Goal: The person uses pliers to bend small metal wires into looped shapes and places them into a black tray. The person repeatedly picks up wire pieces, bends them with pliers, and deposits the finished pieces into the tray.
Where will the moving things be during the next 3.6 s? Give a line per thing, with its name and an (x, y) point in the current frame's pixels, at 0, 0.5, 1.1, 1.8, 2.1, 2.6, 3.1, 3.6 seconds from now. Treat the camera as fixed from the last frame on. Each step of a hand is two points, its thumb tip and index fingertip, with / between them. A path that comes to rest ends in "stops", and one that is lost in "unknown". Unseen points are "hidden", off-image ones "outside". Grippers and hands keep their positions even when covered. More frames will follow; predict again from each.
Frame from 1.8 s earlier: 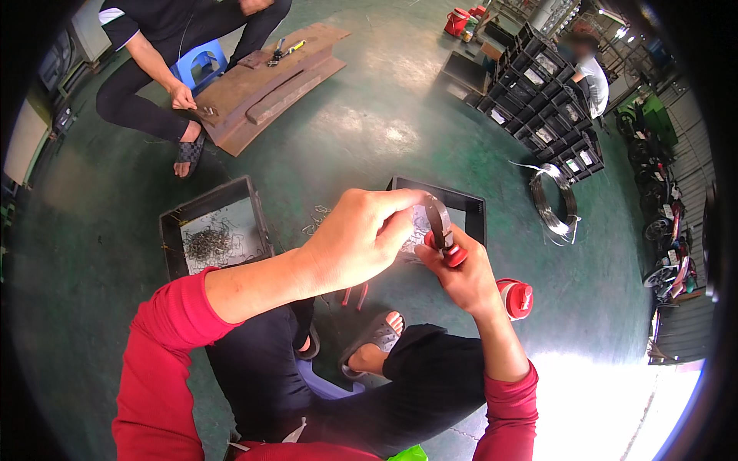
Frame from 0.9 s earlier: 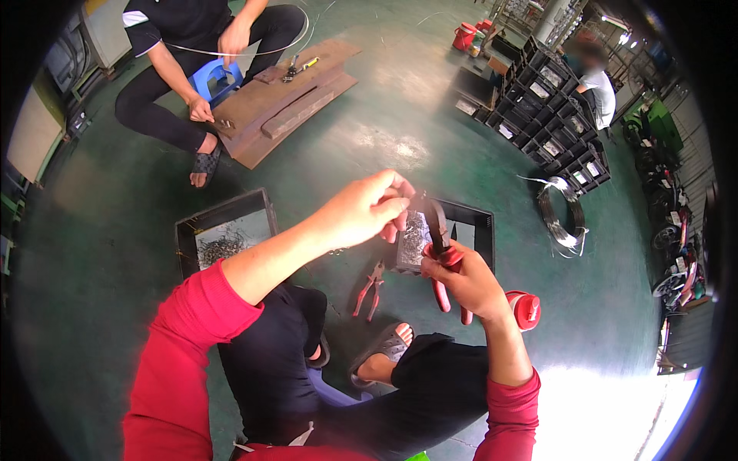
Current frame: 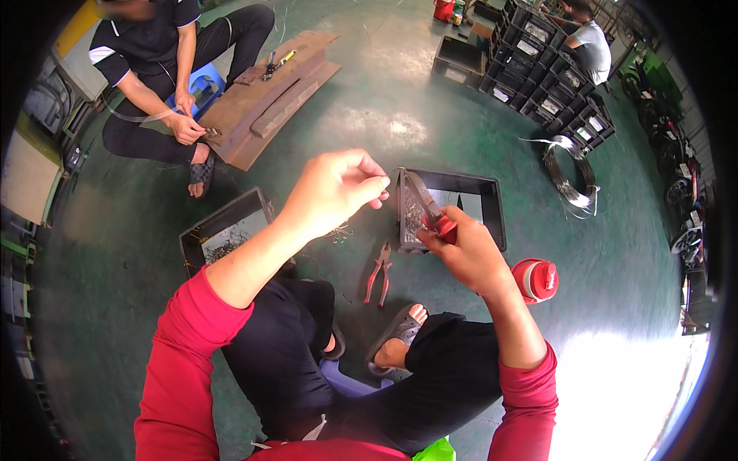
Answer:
red-handled cutting pliers: (441, 224) (439, 228) (431, 231) (429, 232) (431, 229) (436, 222) (446, 213) (448, 207)
left hand: (386, 182)/(383, 184) (381, 168)/(387, 178) (387, 190)/(401, 177) (382, 177)/(366, 184) (384, 179)/(372, 204) (389, 175)/(387, 210) (391, 175)/(390, 211) (374, 161)/(376, 183)
right hand: (420, 233)/(434, 227) (418, 233)/(432, 244) (410, 230)/(407, 250) (404, 236)/(416, 235) (406, 233)/(421, 235) (414, 226)/(435, 228) (431, 211)/(448, 204) (438, 212)/(454, 193)

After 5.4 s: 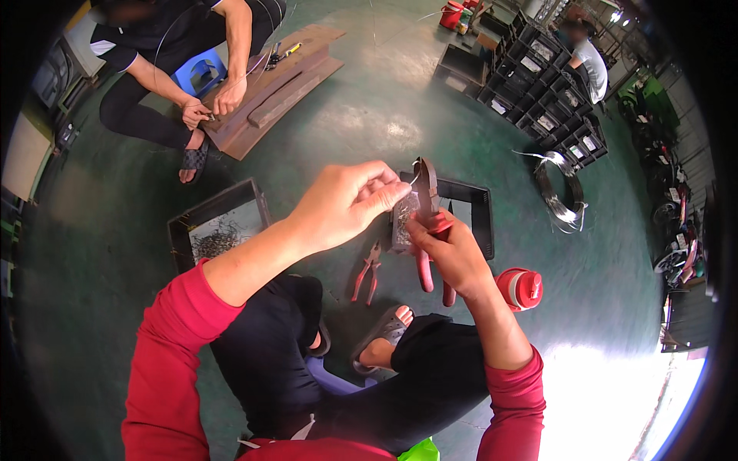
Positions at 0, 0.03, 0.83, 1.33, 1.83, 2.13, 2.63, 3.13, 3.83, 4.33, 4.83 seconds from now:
red-handled cutting pliers: (432, 225) (433, 219) (430, 219) (429, 221) (439, 221) (442, 221) (442, 216) (438, 213) (511, 235) (517, 245) (518, 243)
small bent wire hook: (416, 174) (417, 169) (415, 158) (418, 162) (430, 169) (436, 172) (435, 170) (426, 166) (399, 165) (386, 165) (386, 165)
left hand: (399, 181)/(394, 191) (399, 181)/(394, 192) (394, 165)/(387, 180) (397, 167)/(389, 185) (405, 172)/(401, 196) (404, 176)/(405, 199) (400, 175)/(406, 202) (395, 174)/(400, 198) (437, 180)/(423, 187) (311, 203)/(312, 201) (374, 166)/(374, 163)
right hand: (409, 221)/(416, 228) (410, 219)/(416, 227) (407, 221)/(412, 223) (407, 221)/(411, 216) (412, 226)/(417, 228) (413, 222)/(424, 221) (417, 213)/(434, 210) (419, 210)/(438, 207) (495, 230)/(492, 230) (502, 247)/(500, 243) (502, 240)/(505, 244)

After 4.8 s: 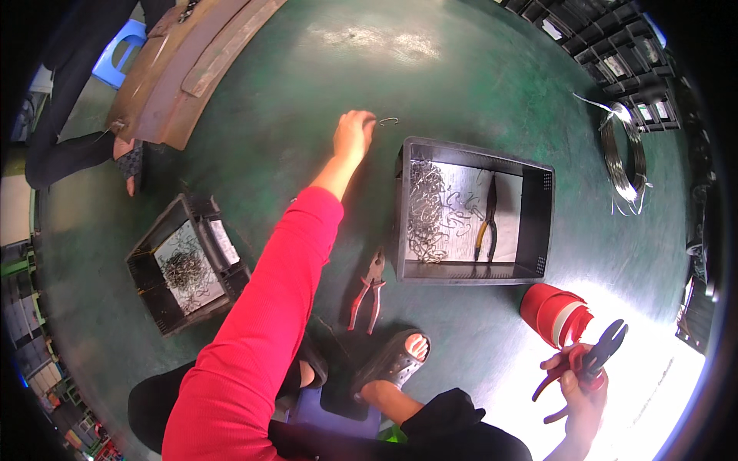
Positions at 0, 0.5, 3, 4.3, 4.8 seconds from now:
red-handled cutting pliers: (585, 372) (585, 371) (482, 369) (520, 385) (520, 387)
small bent wire hook: (389, 120) (441, 150) hidden hidden hidden
left hand: (373, 124)/(372, 119) (426, 137)/(419, 138) unknown
right hand: (566, 368)/(569, 346) (560, 374)/(569, 354) (461, 395)/(487, 365) (500, 402)/(517, 376) (497, 404)/(514, 377)

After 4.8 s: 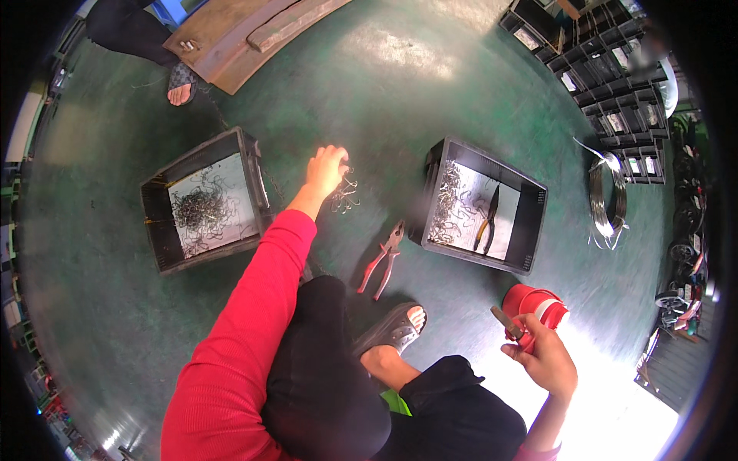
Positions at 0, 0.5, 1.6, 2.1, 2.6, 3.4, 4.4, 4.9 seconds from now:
red-handled cutting pliers: (521, 335) (513, 335) (549, 273) (549, 293) (513, 330) (517, 334) (493, 321) (498, 335)
small bent wire hook: hidden hidden (579, 234) (480, 168) (516, 219) (517, 214) (571, 213) (581, 224)
left hand: (344, 165)/(343, 158) (343, 163)/(345, 152) (595, 215)/(578, 186) (474, 178)/(482, 157) (503, 242)/(504, 204) (508, 225)/(514, 201) (570, 247)/(585, 224) (575, 242)/(585, 215)
right hand: (504, 350)/(515, 328) (497, 352)/(510, 329) (542, 264)/(515, 246) (516, 323)/(517, 271) (485, 356)/(489, 323) (488, 369)/(487, 321) (461, 364)/(457, 295) (470, 370)/(461, 306)

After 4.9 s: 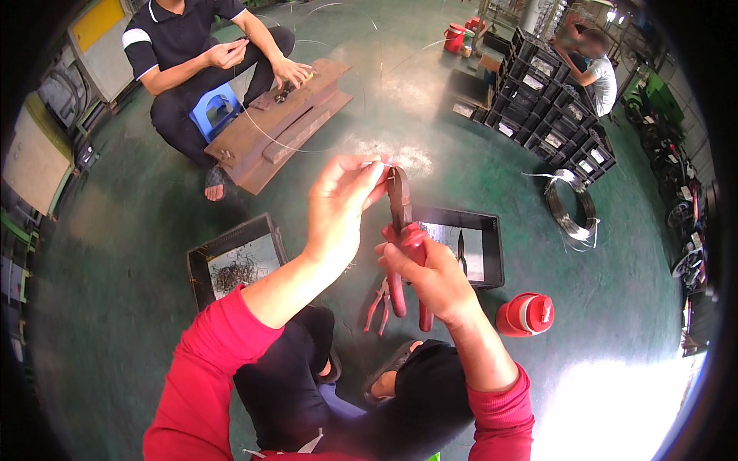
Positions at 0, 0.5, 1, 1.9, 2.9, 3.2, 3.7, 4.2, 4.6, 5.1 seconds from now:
red-handled cutting pliers: (406, 240) (480, 237) (500, 256) (456, 234) (435, 226) (431, 226) (411, 226) (406, 230) (406, 232) (406, 238)
red and black combination pliers: (379, 303) (379, 303) (378, 297) (364, 221) (349, 223) (340, 212) (345, 212) (345, 213) (345, 216) (354, 227)
small bent wire hook: (389, 168) (474, 170) (483, 203) (441, 161) (418, 151) (412, 149) (391, 151) (386, 153) (384, 160) (386, 172)
left hand: (372, 167)/(375, 162) (384, 244)/(380, 229) (382, 324)/(368, 300) (360, 251)/(359, 246) (355, 247)/(357, 220) (353, 233)/(351, 209) (340, 230)/(341, 197) (337, 231)/(338, 202) (336, 239)/(335, 218) (346, 238)/(338, 223)
right hand: (388, 246)/(388, 238) (464, 235)/(456, 238) (485, 255)/(487, 256) (435, 231)/(437, 237) (414, 224)/(418, 226) (409, 223)/(414, 229) (387, 226)/(394, 228) (380, 230)/(388, 239) (378, 232)/(382, 249) (383, 232)/(383, 249)

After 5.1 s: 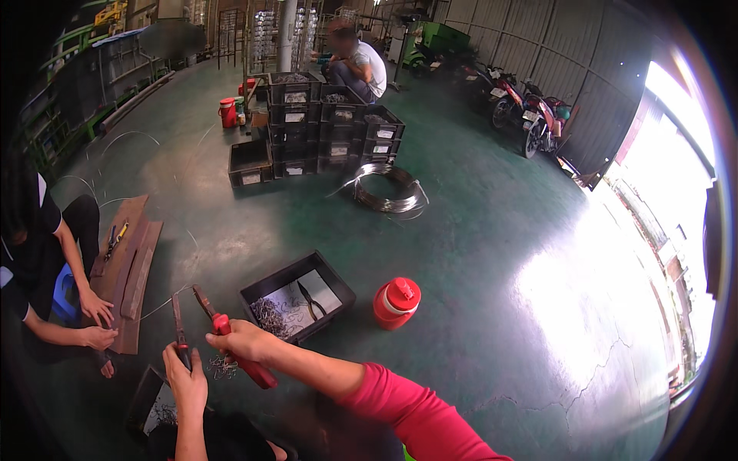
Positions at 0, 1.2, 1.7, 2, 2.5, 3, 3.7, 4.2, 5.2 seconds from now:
red-handled cutting pliers: (224, 327) (223, 330) (228, 332) (230, 330) (231, 325) (234, 322) (247, 317) (254, 324) (238, 338)
red and black combination pliers: (182, 342) (140, 353) (145, 359) (146, 361) (142, 362) (137, 369) (227, 374) (240, 395) (240, 395)
small bent wire hook: (183, 289) (177, 290) (181, 295) (183, 295) (182, 295) (188, 295) (202, 284) (213, 288) (180, 311)
left hand: (191, 352)/(180, 344) (188, 354)/(176, 351) (193, 356)/(180, 352) (201, 363)/(191, 362) (202, 363)/(203, 367) (202, 365)/(210, 371) (258, 378)/(246, 377) (213, 299)/(212, 291) (173, 317)/(190, 316)
right hand: (204, 334)/(217, 345) (209, 343)/(216, 340) (211, 343)/(228, 347) (215, 340)/(233, 344) (217, 336)/(233, 328) (226, 332)/(234, 318) (234, 328)/(250, 333) (247, 325)/(247, 339) (234, 357)/(235, 350)

